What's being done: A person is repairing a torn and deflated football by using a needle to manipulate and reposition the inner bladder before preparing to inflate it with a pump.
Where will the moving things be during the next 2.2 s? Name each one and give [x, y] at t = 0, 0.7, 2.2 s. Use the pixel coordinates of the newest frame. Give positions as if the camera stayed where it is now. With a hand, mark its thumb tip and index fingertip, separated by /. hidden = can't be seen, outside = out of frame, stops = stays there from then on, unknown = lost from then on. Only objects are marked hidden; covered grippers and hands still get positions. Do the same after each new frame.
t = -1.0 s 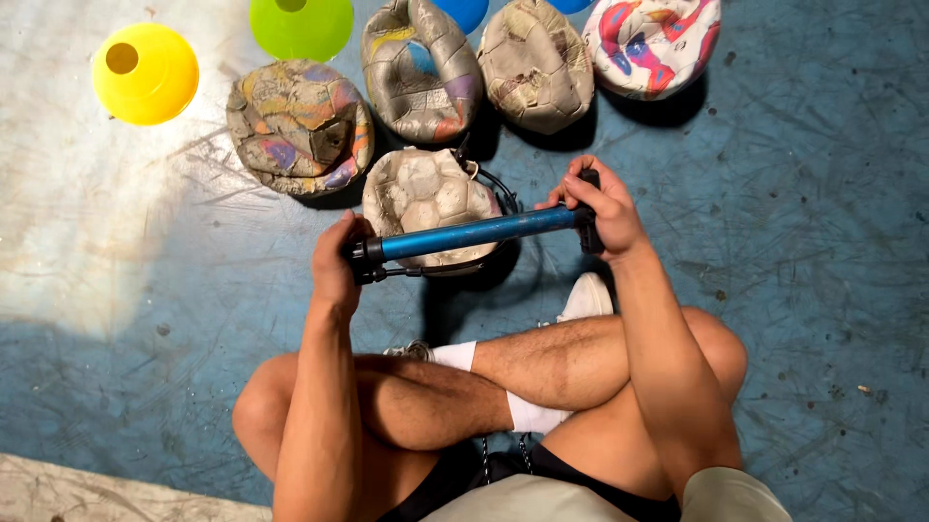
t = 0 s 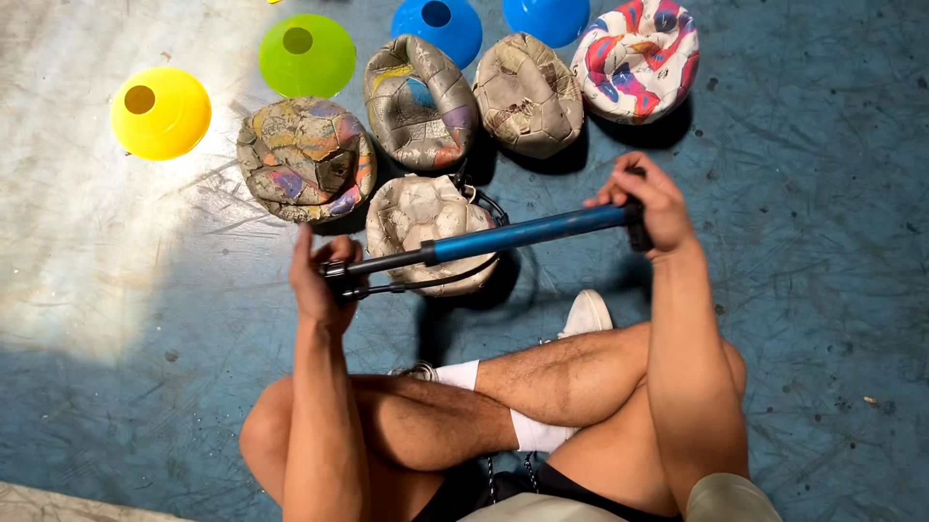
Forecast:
left hand: [297, 223]/[331, 264] [323, 224]/[339, 258] [354, 236]/[358, 257]
right hand: [613, 172]/[612, 170] [616, 181]/[613, 167] [587, 200]/[582, 185]

